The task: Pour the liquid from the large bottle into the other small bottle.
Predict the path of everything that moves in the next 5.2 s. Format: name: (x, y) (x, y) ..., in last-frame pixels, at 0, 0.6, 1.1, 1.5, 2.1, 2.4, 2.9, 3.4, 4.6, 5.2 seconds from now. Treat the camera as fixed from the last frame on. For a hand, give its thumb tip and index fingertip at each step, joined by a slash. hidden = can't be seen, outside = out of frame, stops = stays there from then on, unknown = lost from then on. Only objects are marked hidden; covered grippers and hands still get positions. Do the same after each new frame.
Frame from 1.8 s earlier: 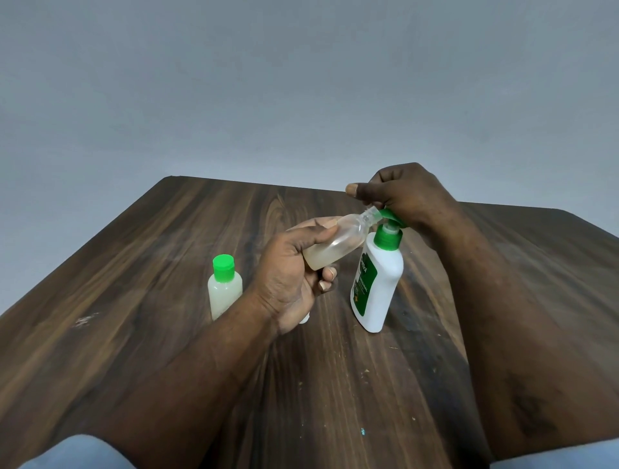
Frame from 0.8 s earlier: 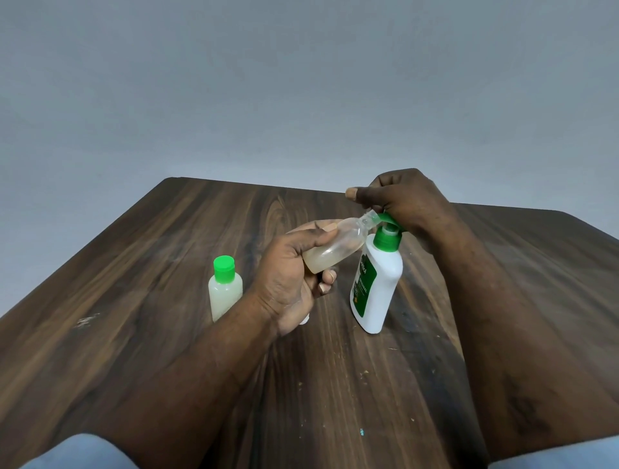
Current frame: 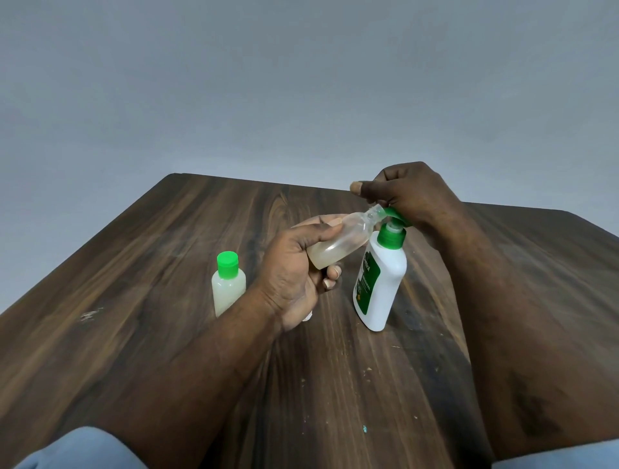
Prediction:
right hand: (347, 184)/(370, 202) (346, 187)/(368, 203) (350, 182)/(376, 201) (349, 184)/(373, 204) (350, 180)/(381, 200) (348, 187)/(378, 206) (348, 184)/(382, 208) (350, 179)/(380, 205) (341, 153)/(360, 187) (347, 176)/(356, 198)

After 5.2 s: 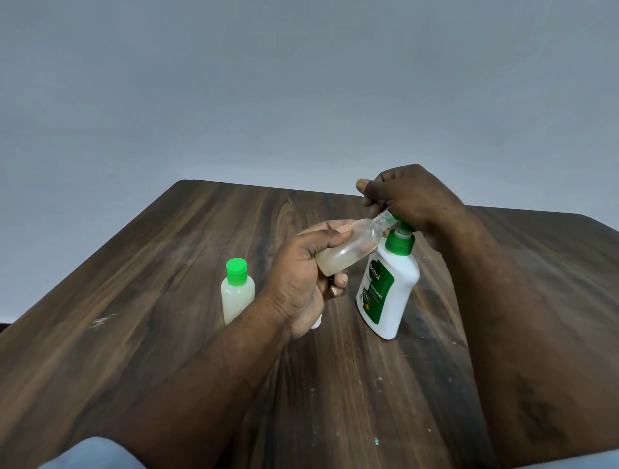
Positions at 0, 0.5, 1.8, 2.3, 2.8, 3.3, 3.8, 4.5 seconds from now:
right hand: (356, 182)/(364, 205) (361, 196)/(364, 211) (367, 195)/(367, 209) (360, 190)/(365, 208) (360, 191)/(365, 209) (363, 193)/(367, 209) (367, 191)/(368, 205) (361, 187)/(365, 206)

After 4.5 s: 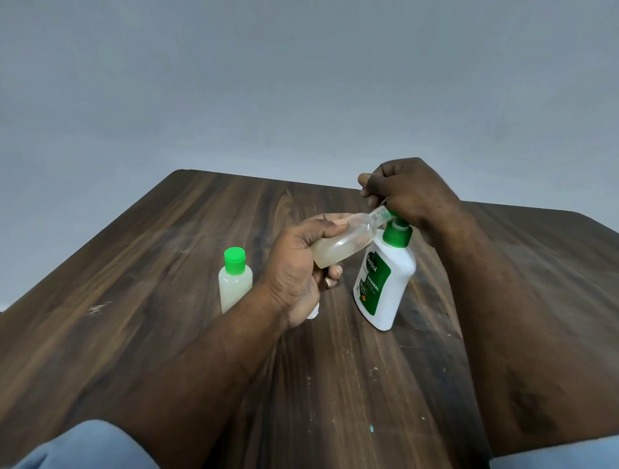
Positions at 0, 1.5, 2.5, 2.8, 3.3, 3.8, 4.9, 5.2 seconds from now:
right hand: (361, 179)/(365, 197) (365, 175)/(366, 193) (362, 174)/(365, 195) (362, 175)/(365, 194) (370, 171)/(369, 190) (370, 169)/(371, 189) (366, 170)/(367, 191) (360, 179)/(364, 197)

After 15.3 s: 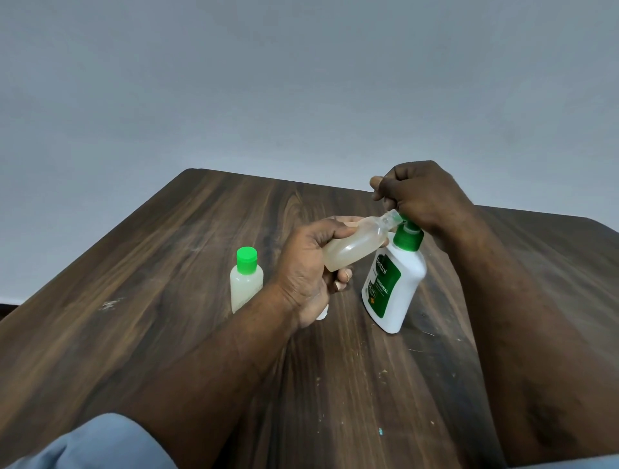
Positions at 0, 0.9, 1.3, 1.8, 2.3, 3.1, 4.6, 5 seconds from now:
right hand: (376, 185)/(378, 201) (376, 174)/(377, 194) (374, 179)/(377, 198) (372, 179)/(375, 199) (370, 180)/(375, 200) (375, 171)/(378, 192) (370, 178)/(374, 199) (371, 179)/(374, 197)

